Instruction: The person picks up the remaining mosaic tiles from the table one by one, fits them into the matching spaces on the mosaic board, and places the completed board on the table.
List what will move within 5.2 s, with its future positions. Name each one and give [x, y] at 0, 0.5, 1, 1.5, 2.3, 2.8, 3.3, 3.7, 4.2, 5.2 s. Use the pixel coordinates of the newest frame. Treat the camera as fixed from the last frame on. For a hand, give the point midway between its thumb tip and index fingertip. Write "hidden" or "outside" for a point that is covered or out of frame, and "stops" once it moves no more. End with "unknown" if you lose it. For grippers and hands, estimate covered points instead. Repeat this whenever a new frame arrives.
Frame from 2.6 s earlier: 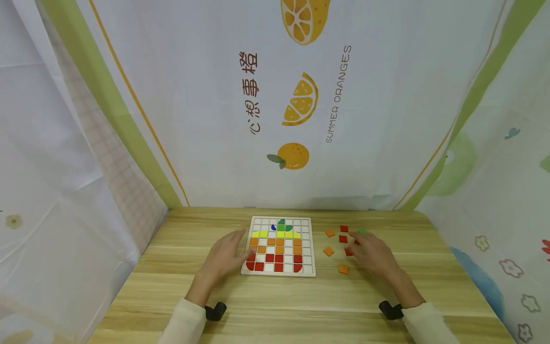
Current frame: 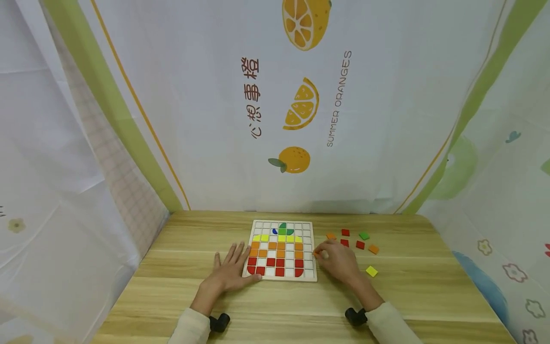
orange square tile: [316, 255] [301, 250] [286, 247] [280, 246] [270, 245] [265, 247] stops
right hand: [312, 257] [296, 254] [281, 251] [275, 248] [264, 248] [262, 249] [259, 250] [260, 250] [262, 251] [289, 248]

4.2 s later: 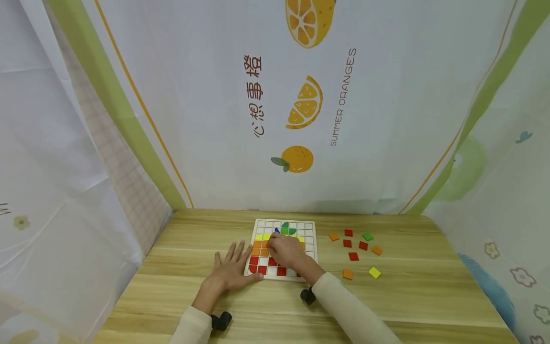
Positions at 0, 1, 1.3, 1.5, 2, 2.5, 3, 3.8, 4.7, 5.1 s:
orange square tile: [333, 236] [333, 236] [334, 236] [334, 236] [334, 237] [335, 238] [334, 239] [331, 241] [315, 241] [308, 241]
right hand: [264, 250] [291, 248] [305, 245] [315, 241] [333, 238] [333, 242] [332, 244] [327, 244] [311, 247] [303, 247]

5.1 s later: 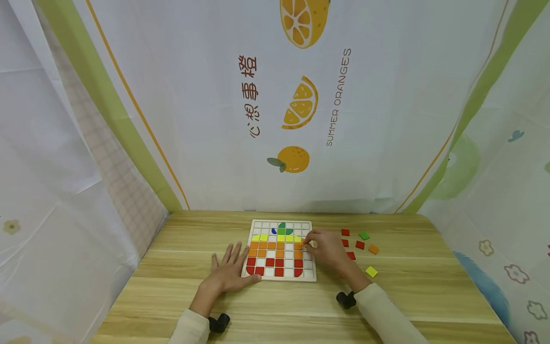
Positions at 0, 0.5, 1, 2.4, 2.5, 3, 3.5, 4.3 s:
orange square tile: [305, 241] [295, 244] [291, 245] stops
right hand: [300, 247] [291, 249] [286, 248] [288, 251] [289, 251] [302, 251] [317, 252] [337, 266]

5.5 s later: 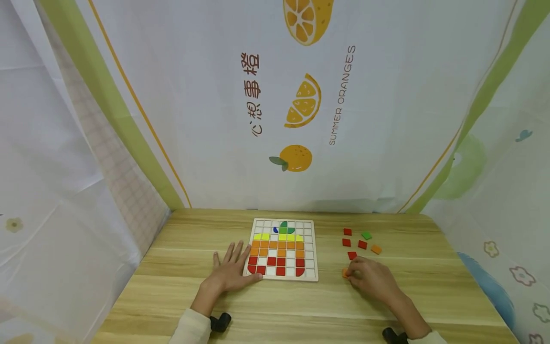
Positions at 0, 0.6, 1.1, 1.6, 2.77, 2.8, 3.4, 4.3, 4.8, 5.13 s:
orange square tile: [346, 273] [344, 273] [336, 268] [323, 263] [296, 255] [296, 255] [288, 254] [278, 253] [273, 252] [273, 252]
right hand: [344, 281] [342, 279] [333, 274] [322, 270] [294, 262] [293, 261] [284, 258] [273, 256] [268, 257] [268, 257]

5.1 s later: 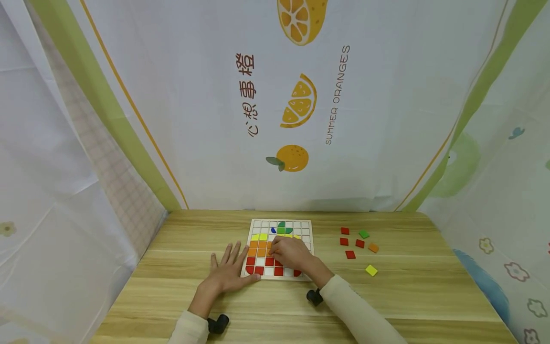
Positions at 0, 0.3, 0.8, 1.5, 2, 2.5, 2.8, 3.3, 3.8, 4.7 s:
right hand: [266, 257] [267, 258] [267, 257] [271, 257] [283, 255] [298, 253] [309, 252] [332, 250] [354, 248] [370, 252]

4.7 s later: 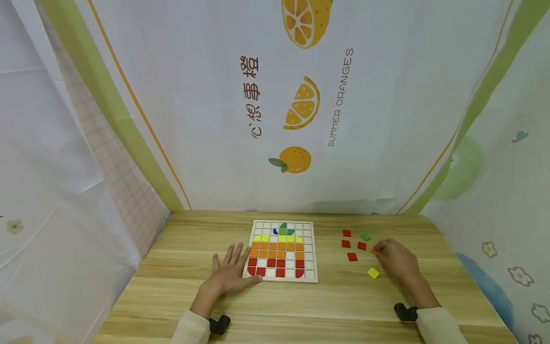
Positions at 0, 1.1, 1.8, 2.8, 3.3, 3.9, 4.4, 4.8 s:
orange square tile: [375, 250] [374, 251] [362, 252] [334, 252] [318, 252] [303, 254] [294, 256] [292, 255]
right hand: [372, 254] [371, 254] [354, 255] [331, 256] [314, 256] [299, 257] [290, 259] [287, 259]

